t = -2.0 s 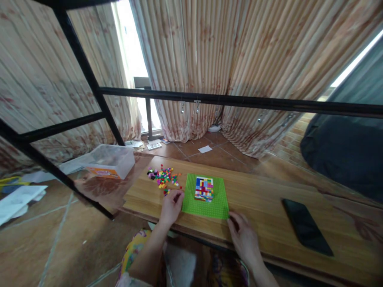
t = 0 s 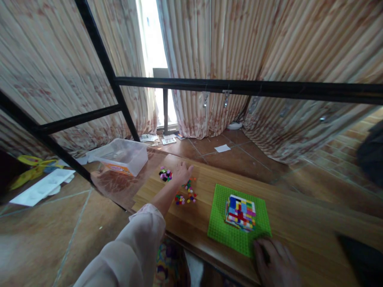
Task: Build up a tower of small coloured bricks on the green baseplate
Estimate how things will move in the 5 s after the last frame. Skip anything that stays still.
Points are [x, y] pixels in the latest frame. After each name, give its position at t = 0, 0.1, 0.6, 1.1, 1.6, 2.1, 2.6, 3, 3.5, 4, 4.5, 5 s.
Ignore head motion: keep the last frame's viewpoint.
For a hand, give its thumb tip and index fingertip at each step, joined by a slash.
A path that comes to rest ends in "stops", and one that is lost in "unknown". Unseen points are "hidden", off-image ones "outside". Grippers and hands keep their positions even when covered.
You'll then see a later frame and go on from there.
small yellow brick: hidden hidden hidden hidden hidden hidden hidden [192, 219] [200, 255] [221, 279] [228, 255] [221, 241]
pile of small coloured bricks: [185, 191] [186, 194] [175, 185] [180, 194] [182, 196] [179, 195] stops
left hand: [192, 167]/[189, 168] [195, 171]/[192, 172] [195, 188]/[196, 190] [182, 194]/[183, 190] [185, 190]/[186, 184] [174, 178]/[176, 174] [175, 179]/[177, 177] [193, 225]/[191, 216] [203, 260]/[202, 250] outside/[217, 265] [235, 270]/[224, 250] [223, 248]/[218, 236]
right hand: [255, 247]/[255, 245] [255, 247]/[255, 244] [254, 245]/[255, 245] [254, 245]/[256, 244] [255, 246]/[257, 245] [255, 246]/[256, 245] [255, 244]/[256, 245] [255, 241]/[255, 245] [257, 241]/[254, 242] [259, 241]/[254, 242] [272, 246]/[263, 242] [224, 246]/[220, 242]

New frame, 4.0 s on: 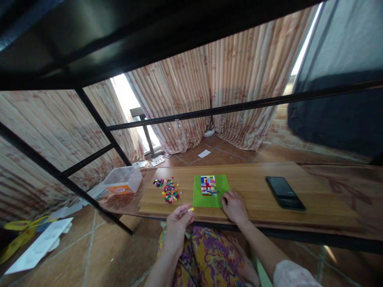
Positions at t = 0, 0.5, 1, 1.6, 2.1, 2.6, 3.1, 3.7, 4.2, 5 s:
small yellow brick: [191, 209] [195, 200] [196, 202] [194, 205] [210, 187] [209, 184] [206, 184] [206, 184] [205, 184] hidden
left hand: [195, 212]/[191, 207] [197, 203]/[194, 200] [197, 204]/[195, 200] [195, 205]/[196, 207] [195, 207]/[196, 208] [195, 206]/[196, 208] [194, 206]/[196, 208] [194, 205]/[195, 208] [193, 205]/[195, 206] [192, 205]/[195, 203]
right hand: [223, 198]/[222, 201] [226, 195]/[224, 197] [198, 202]/[197, 203] [195, 204]/[195, 207] [209, 187]/[210, 187] [209, 184]/[209, 183] [207, 184]/[206, 186] [207, 184]/[206, 187] [206, 184]/[205, 187] [194, 203]/[193, 205]

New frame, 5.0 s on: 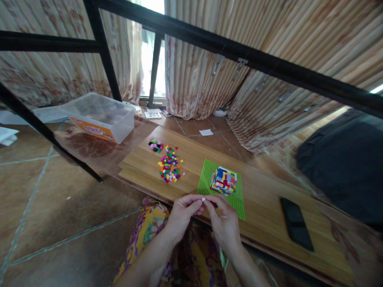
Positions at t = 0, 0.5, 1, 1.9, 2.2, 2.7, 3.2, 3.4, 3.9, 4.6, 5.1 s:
small white brick: [203, 200] [223, 177] [223, 177] hidden hidden hidden hidden hidden hidden hidden hidden
left hand: [204, 203]/[205, 199] [204, 201]/[204, 197] [203, 202]/[203, 197] [187, 192]/[190, 196] [184, 189]/[188, 195] [172, 185]/[183, 196] [175, 185]/[183, 196] [175, 185]/[183, 196] [177, 186]/[183, 196] [191, 192]/[192, 198] [189, 191]/[190, 196]
right hand: [207, 201]/[203, 201] [224, 178]/[220, 179] [222, 181]/[219, 180] [196, 188]/[192, 186] [184, 174]/[180, 174] [166, 172]/[164, 173] [166, 173]/[167, 174] [165, 173]/[166, 174] [169, 170]/[168, 172] [194, 194]/[191, 198] [194, 192]/[190, 190]

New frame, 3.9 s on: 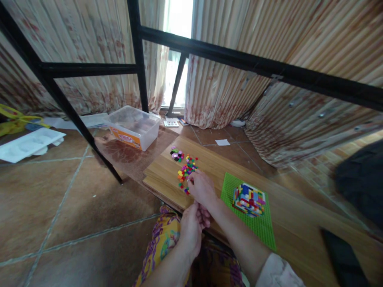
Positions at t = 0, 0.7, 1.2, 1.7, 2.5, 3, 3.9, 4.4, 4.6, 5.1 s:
small white brick: hidden [212, 204] [213, 202] [220, 207] [256, 200] [247, 194] [246, 194] hidden hidden hidden
left hand: [200, 199]/[206, 210] [216, 207]/[215, 214] [212, 206]/[213, 211] [212, 207]/[213, 211] [214, 207]/[214, 212] [213, 207]/[214, 212] [214, 207]/[214, 211] [214, 208]/[214, 213] [213, 207]/[214, 212] [212, 206]/[212, 209]
right hand: [190, 180]/[188, 182] [218, 210]/[213, 214] [216, 207]/[212, 204] [221, 209]/[215, 203] [258, 200]/[253, 198] [249, 194]/[243, 194] [248, 200]/[241, 193] [250, 201]/[242, 192] [240, 199]/[231, 191] [206, 186]/[201, 186]

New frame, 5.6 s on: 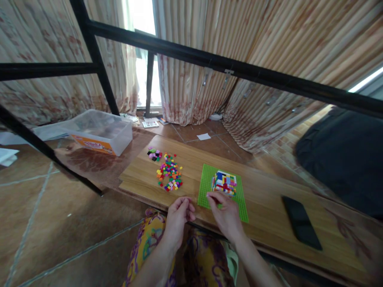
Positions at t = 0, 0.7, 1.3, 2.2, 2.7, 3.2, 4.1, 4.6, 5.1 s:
small pink brick: [208, 195] [225, 184] [233, 178] [229, 177] hidden hidden hidden hidden hidden
small pale brick: hidden hidden hidden hidden hidden [178, 190] [222, 195] [228, 182] [227, 183]
left hand: [190, 199]/[191, 201] [192, 200]/[192, 201] [192, 200]/[192, 200] [193, 200]/[192, 201] [186, 198]/[190, 204] [180, 197]/[186, 204] [184, 196]/[188, 202] stops
right hand: [210, 196]/[205, 196] [227, 182]/[222, 183] [233, 178]/[233, 176] [231, 178]/[231, 173] [187, 189]/[182, 190] [179, 191]/[177, 192] [224, 197]/[221, 196] [230, 182]/[228, 183] [227, 182]/[229, 182]

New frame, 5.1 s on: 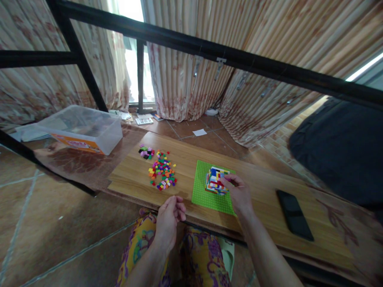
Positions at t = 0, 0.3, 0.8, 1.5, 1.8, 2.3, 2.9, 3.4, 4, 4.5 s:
small purple brick: hidden hidden hidden hidden [172, 187] [182, 190] [226, 180] stops
left hand: [178, 196]/[182, 201] [178, 196]/[182, 201] [178, 196]/[183, 201] [176, 196]/[182, 201] [169, 195]/[179, 202] [172, 195]/[180, 202] [175, 195]/[180, 202] stops
right hand: [222, 179]/[224, 178] [220, 179]/[225, 179] [232, 179]/[231, 179] [189, 192]/[187, 190] [173, 187]/[176, 186] [183, 191]/[182, 193] [227, 181]/[226, 181] [227, 180]/[224, 179] [227, 177]/[229, 178] [224, 177]/[228, 177]

